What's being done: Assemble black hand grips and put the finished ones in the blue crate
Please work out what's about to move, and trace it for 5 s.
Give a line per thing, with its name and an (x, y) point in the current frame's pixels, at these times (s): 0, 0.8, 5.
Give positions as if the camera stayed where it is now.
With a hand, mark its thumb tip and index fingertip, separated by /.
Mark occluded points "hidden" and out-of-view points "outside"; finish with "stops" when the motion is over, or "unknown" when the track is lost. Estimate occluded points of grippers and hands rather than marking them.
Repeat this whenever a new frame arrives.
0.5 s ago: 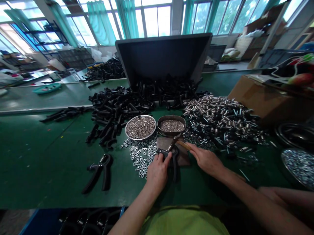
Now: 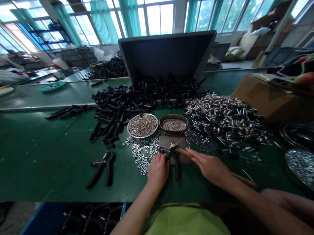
wooden-handled hammer: (209, 164) (218, 160) (228, 172)
black hand grip: (173, 161) (173, 159) (98, 170)
left hand: (166, 160)/(167, 157) (167, 159)/(166, 159) (144, 151)/(142, 148)
right hand: (194, 159)/(185, 149) (204, 154)/(198, 145) (185, 105)/(184, 102)

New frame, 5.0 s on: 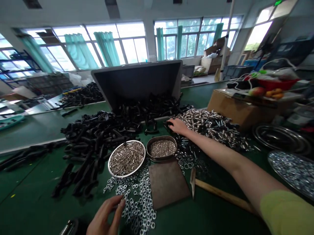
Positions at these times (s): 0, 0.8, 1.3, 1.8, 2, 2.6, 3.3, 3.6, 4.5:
black grip handle with adjuster slot: hidden (122, 215) (135, 197) (134, 211) (146, 230) (149, 233) (169, 232) (173, 224) (173, 227)
metal spring with adjusting screw: hidden hidden (186, 140) (174, 198) (172, 212) (170, 210) (169, 209) (172, 201) (172, 202)
left hand: (129, 203)/(127, 196) (134, 211)/(131, 211) (129, 203)/(135, 198) (148, 202)/(144, 200) (163, 218)/(158, 214) (169, 224)/(164, 224) (179, 216)/(173, 213) (189, 224)/(182, 217) (167, 199)/(176, 208)
right hand: (169, 127)/(167, 123) (179, 134)/(179, 134) (185, 138)/(183, 139) (174, 198)/(172, 193) (171, 215)/(169, 207) (168, 214)/(167, 203) (169, 211)/(164, 207) (172, 198)/(169, 194) (170, 201)/(168, 202)

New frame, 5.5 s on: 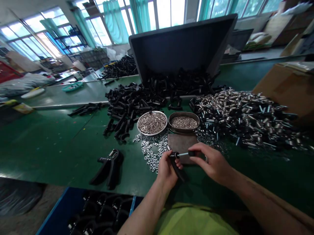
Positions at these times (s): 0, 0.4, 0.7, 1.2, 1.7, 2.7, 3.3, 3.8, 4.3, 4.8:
black grip handle with adjuster slot: (177, 168) (175, 163) (175, 165) (175, 163) (170, 154) (180, 155) (180, 155) (182, 156) (172, 154) (175, 158)
metal spring with adjusting screw: (180, 154) (176, 154) (175, 155) (175, 153) (172, 145) (182, 148) (181, 152) (183, 147) (179, 142) (176, 143)
left hand: (173, 151)/(175, 156) (174, 152)/(174, 156) (174, 153)/(176, 154) (174, 152)/(176, 152) (179, 157)/(167, 149) (185, 163)/(178, 150) (185, 163)/(178, 146) (185, 163)/(182, 146) (170, 141)/(174, 145) (167, 143)/(176, 147)
right hand: (193, 156)/(190, 152) (182, 155)/(183, 159) (182, 157)/(179, 154) (181, 158)/(179, 151) (169, 141)/(172, 146) (179, 138)/(176, 140) (182, 144)/(178, 143) (181, 125)/(180, 125) (184, 132)/(185, 131) (180, 146)/(182, 148)

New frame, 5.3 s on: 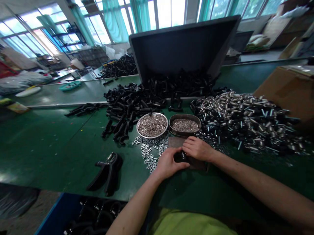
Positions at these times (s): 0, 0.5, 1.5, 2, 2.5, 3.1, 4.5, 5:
wooden-handled hammer: (245, 181) (247, 183) (234, 175) (241, 176) stops
black grip handle with adjuster slot: (180, 157) (182, 160) (182, 159) (193, 155) (199, 172) (196, 170) (186, 179) (187, 181)
metal spring with adjusting screw: (184, 155) (188, 154) (187, 153) (197, 146) (194, 150) (192, 152) (179, 160) (182, 160)
black hooked grip handle: hidden hidden hidden hidden (116, 134) (149, 150) (169, 162) (171, 169)
left hand: (189, 165)/(183, 149) (187, 171)/(180, 155) (189, 171)/(181, 156) (200, 169)/(187, 152) (121, 134)/(119, 130) (136, 140)/(137, 139) (186, 175)/(172, 149) (188, 181)/(173, 154)
right hand: (184, 152)/(184, 150) (222, 171)/(226, 167) (213, 162)/(206, 153) (200, 159)/(195, 149) (194, 158)/(193, 158) (196, 156)/(193, 156) (191, 161)/(187, 166) (177, 164)/(180, 169)

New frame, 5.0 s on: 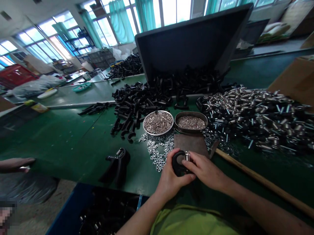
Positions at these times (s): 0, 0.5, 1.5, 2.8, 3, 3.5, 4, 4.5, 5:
wooden-handled hammer: (255, 176) (255, 176) (255, 176) (260, 179) (268, 177) (231, 161) (272, 186) (267, 179) (267, 179)
black grip handle with adjuster slot: (192, 178) (196, 169) (193, 159) (193, 159) (193, 160) (192, 159) (190, 154) (180, 158) (180, 156)
metal spring with adjusting screw: (187, 157) (191, 152) (188, 143) (188, 143) (188, 143) (188, 144) (187, 140) (188, 146) (188, 145)
black hooked grip handle: (177, 165) (184, 156) (178, 156) (179, 154) (180, 152) (181, 150) (180, 146) (194, 160) (194, 162)
left hand: (194, 176)/(179, 150) (197, 167)/(187, 144) (158, 126)/(157, 125) (184, 146)/(186, 145) (186, 148)/(187, 149) (183, 154)/(185, 150) (182, 153)/(186, 145) (200, 170)/(194, 158) (183, 127)/(184, 126)
right hand: (183, 160)/(185, 165) (188, 151)/(187, 153) (168, 123)/(166, 124) (229, 162)/(232, 160) (234, 159)/(232, 155) (209, 148)/(201, 140) (239, 170)/(233, 159) (192, 125)/(190, 125) (194, 119)/(191, 121)

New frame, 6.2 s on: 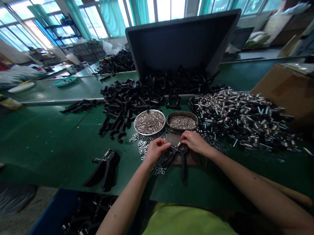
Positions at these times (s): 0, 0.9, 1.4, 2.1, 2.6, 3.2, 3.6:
wooden-handled hammer: (248, 174) (252, 175) (219, 157) (219, 157) (220, 168) (242, 174) (239, 171)
black grip handle with adjuster slot: (170, 157) (169, 162) (169, 162) (172, 157) (172, 157) (95, 167) (99, 159)
metal spring with adjusting screw: (179, 146) (179, 145) (178, 144) (178, 147) (177, 146) (106, 152) (107, 149)
black hooked grip handle: (184, 162) (185, 161) (185, 162) (185, 161) (183, 161) (107, 168) hidden
left hand: (171, 144)/(167, 146) (183, 152)/(179, 152) (182, 152)/(178, 149) (174, 159)/(172, 156) (173, 157)/(170, 155) (98, 163)/(97, 163) (132, 147)/(129, 142)
right hand: (182, 141)/(182, 142) (223, 164)/(225, 162) (200, 147)/(193, 140) (207, 155)/(200, 143) (201, 161)/(193, 151) (220, 162)/(219, 157) (192, 106)/(192, 104)

